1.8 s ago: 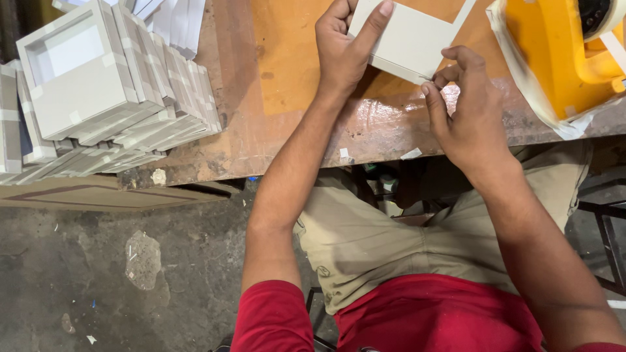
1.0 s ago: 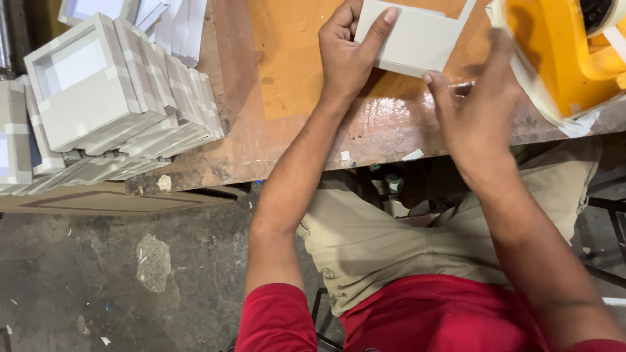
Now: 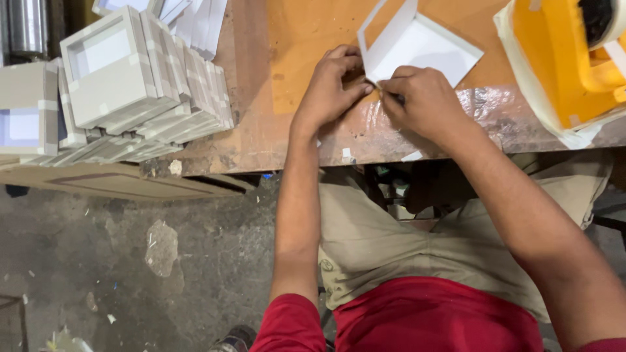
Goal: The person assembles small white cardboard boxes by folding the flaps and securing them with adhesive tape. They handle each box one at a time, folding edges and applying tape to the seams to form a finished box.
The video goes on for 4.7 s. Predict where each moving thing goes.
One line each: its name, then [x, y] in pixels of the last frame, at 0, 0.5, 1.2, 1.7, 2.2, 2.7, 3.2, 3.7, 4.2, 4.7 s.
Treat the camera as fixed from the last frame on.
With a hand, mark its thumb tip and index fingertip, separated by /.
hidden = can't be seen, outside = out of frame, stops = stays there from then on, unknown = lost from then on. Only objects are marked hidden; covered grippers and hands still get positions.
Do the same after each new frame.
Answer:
white cardboard box with window lid: [421, 51] [423, 50] [426, 54] [439, 56] [429, 59] [431, 70] [429, 66] [426, 69] [422, 71] [423, 76]
left hand: [368, 89]/[365, 68] [369, 81]/[367, 70] [368, 81]/[367, 81] [378, 118]/[384, 93] [371, 124]/[384, 102] [379, 104]/[377, 97] [431, 122]/[423, 111] [425, 120]/[417, 113] [420, 119]/[413, 113] [419, 121]/[412, 115]
right hand: [384, 95]/[382, 88] [389, 96]/[376, 76] [385, 96]/[375, 80] [391, 98]/[385, 81] [399, 120]/[389, 97] [482, 114]/[493, 100] outside outside outside outside

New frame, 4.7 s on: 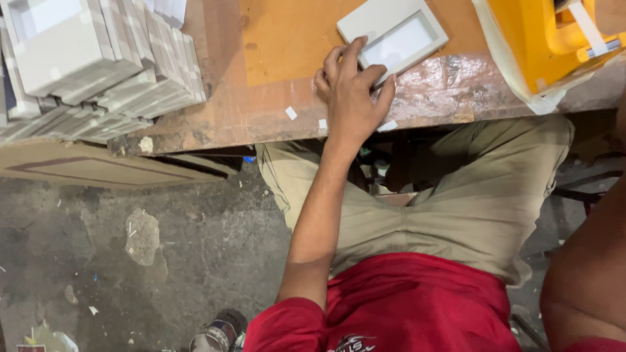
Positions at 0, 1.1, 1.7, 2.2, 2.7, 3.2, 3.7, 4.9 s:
white cardboard box with window lid: [392, 35] [390, 36] [375, 49] stops
short strip of masking tape: hidden [597, 97] [452, 41] [463, 31] [449, 39] [447, 46] stops
left hand: [391, 81]/[384, 77] [387, 84]/[382, 78] [378, 104]/[367, 86] [408, 89]/[406, 80] stops
right hand: [595, 62]/[600, 60] [575, 112]/[586, 109] [429, 99]/[455, 52] [439, 79]/[479, 34] [432, 82]/[472, 33] [426, 82]/[467, 39] [423, 81]/[462, 39] [424, 78]/[453, 37]

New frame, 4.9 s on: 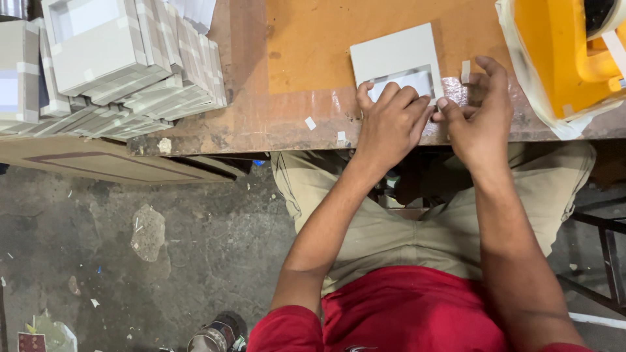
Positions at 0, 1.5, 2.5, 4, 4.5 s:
white cardboard box with window lid: [396, 66] [402, 92] [389, 57] [387, 81] [388, 77]
short strip of masking tape: [466, 71] [482, 99] hidden hidden hidden
left hand: [428, 110]/[427, 101] [428, 156]/[438, 143] [397, 105]/[393, 92] [365, 121]/[374, 107] [353, 119]/[369, 102]
right hand: [445, 99]/[477, 62] [471, 111]/[510, 87] [418, 81]/[448, 54] [614, 70]/outside outside

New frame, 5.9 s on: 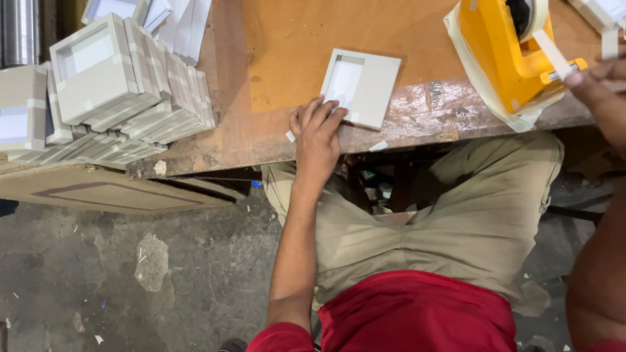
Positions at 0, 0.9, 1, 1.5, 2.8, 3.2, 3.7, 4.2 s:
white cardboard box with window lid: [359, 89] [358, 83] [356, 83] [359, 82] [362, 94] [340, 94] [354, 96] [354, 96]
short strip of masking tape: [609, 43] [417, 52] [414, 49] [403, 52] [455, 55] [372, 141] hidden hidden
left hand: [331, 128]/[342, 111] [368, 124]/[353, 96] [368, 124]/[353, 96] [369, 125]/[355, 96] [341, 142]/[347, 113] [325, 119]/[328, 102] [349, 126]/[347, 108] [348, 126]/[347, 106]
right hand: [573, 80]/[585, 84] [398, 105]/[426, 42] [392, 102]/[424, 39] [382, 98]/[409, 37] [420, 89]/[480, 51] [377, 121]/[401, 86] [372, 127]/[398, 96] [363, 131]/[393, 98]

